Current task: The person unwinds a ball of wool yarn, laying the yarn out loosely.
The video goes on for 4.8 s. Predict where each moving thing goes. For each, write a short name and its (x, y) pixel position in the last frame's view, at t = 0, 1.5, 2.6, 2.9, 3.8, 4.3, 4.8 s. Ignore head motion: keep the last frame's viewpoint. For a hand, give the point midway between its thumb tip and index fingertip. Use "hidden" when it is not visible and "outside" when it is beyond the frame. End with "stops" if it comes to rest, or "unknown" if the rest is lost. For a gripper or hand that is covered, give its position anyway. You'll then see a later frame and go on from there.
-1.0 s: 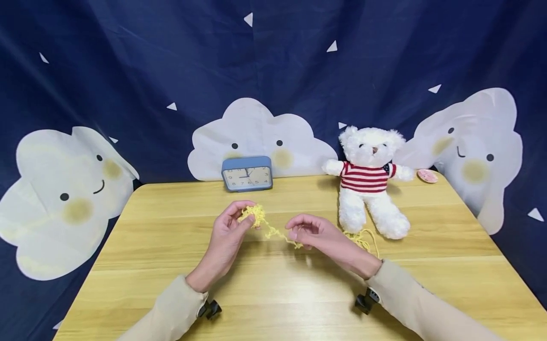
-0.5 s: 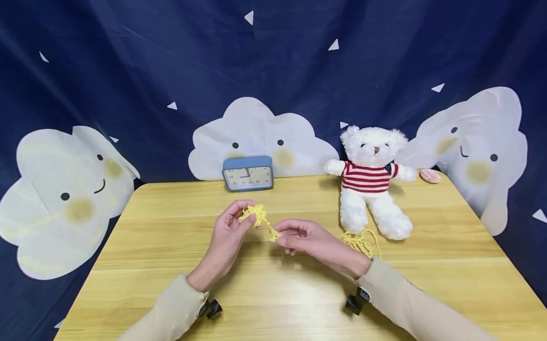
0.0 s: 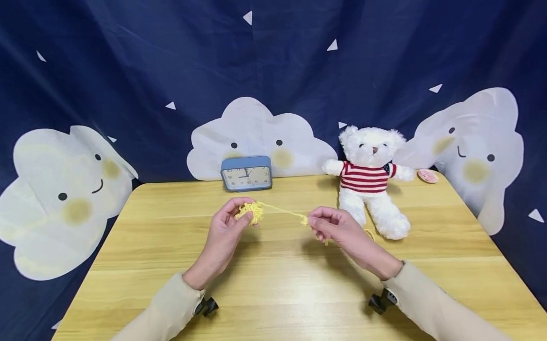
yellow ball of wool yarn: (251, 211) (232, 211) (232, 212) (237, 213) (243, 214) (247, 215) (249, 215)
left hand: (253, 208) (232, 207) (232, 207) (237, 209) (242, 210) (248, 211) (249, 212)
right hand: (308, 224) (396, 226) (404, 243) (402, 243) (337, 225) (290, 232) (280, 236)

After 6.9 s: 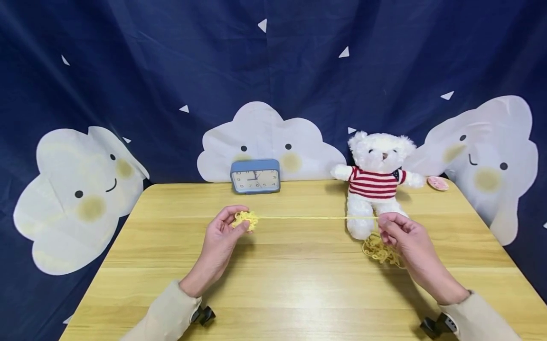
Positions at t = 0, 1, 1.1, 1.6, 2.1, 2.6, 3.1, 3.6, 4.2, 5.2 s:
yellow ball of wool yarn: (246, 220) (242, 218) (243, 218) (246, 218) (244, 218) (248, 219) (254, 218) (262, 220) (264, 220) (267, 221)
left hand: (248, 216) (241, 215) (242, 215) (245, 216) (240, 214) (242, 214) (251, 216) (259, 219) stops
right hand: (379, 222) (399, 232) (397, 234) (409, 237) (428, 244) (409, 256) (405, 254) (402, 246) (355, 224) (291, 234)

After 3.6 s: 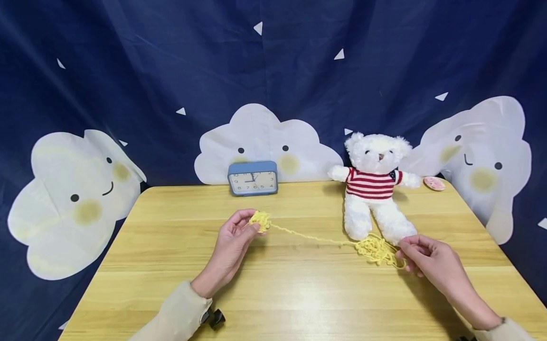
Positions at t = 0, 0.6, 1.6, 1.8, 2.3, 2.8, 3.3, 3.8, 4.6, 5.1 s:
yellow ball of wool yarn: (260, 222) (262, 222) (264, 223) (262, 224) (252, 222) (242, 220) (237, 217) (232, 216) (234, 218) (239, 217)
left hand: (256, 221) (258, 220) (260, 221) (259, 221) (249, 218) (239, 215) (232, 214) (227, 213) (233, 214) (238, 215)
right hand: (399, 246) (352, 224) (288, 235) (295, 236) (319, 241) (353, 237) (384, 238) (425, 240) (411, 251) (409, 238)

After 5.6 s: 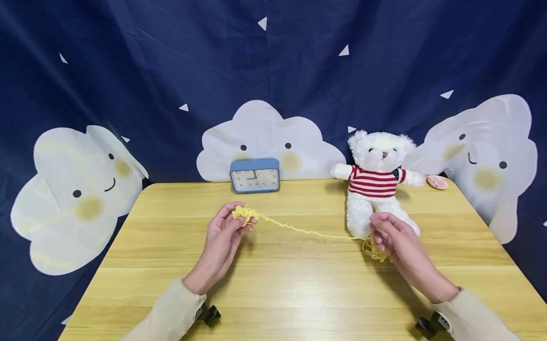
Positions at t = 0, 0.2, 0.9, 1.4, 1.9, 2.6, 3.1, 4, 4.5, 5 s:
yellow ball of wool yarn: (245, 214) (247, 214) (257, 217) (253, 217) (244, 214) (236, 214) (231, 213) (231, 216) (237, 217) (246, 218)
left hand: (244, 213) (245, 213) (256, 215) (250, 217) (242, 213) (236, 211) (231, 212) (233, 211) (238, 212) (247, 214)
right hand: (371, 222) (343, 218) (284, 226) (296, 230) (327, 228) (369, 220) (399, 222) (436, 234) (409, 247) (401, 244)

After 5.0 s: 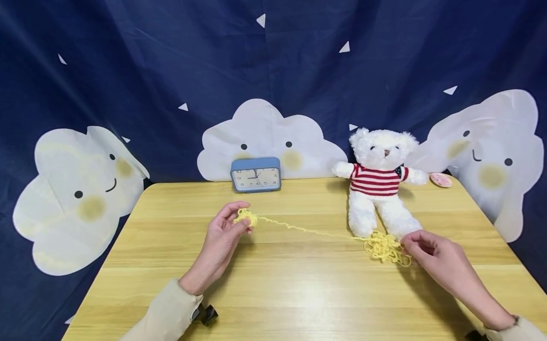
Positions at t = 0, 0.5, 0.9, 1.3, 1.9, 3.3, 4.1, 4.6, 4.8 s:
yellow ball of wool yarn: (246, 218) (250, 218) (253, 219) (257, 219) (256, 220) (241, 216) (232, 215) stops
left hand: (247, 214) (252, 215) (255, 216) (260, 216) (259, 217) (242, 212) (234, 211) stops
right hand: (404, 244) (389, 226) (351, 220) (302, 225) (297, 230) (378, 224) (420, 225) (437, 234) (433, 241)

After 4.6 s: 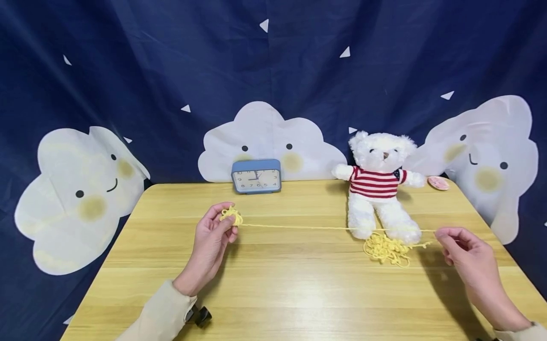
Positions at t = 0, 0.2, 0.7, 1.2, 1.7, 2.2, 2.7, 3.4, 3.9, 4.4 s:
yellow ball of wool yarn: (232, 216) (234, 216) (245, 220) (248, 222) (249, 221) (251, 221) (252, 221) (241, 222) (236, 225) (242, 217)
left hand: (232, 212) (235, 212) (247, 218) (251, 221) (252, 218) (255, 216) (258, 217) (249, 215) (249, 217) (245, 218)
right hand: (435, 235) (431, 242) (405, 252) (397, 240) (359, 228) (313, 234) (290, 241) (324, 235) (358, 225) (383, 224)

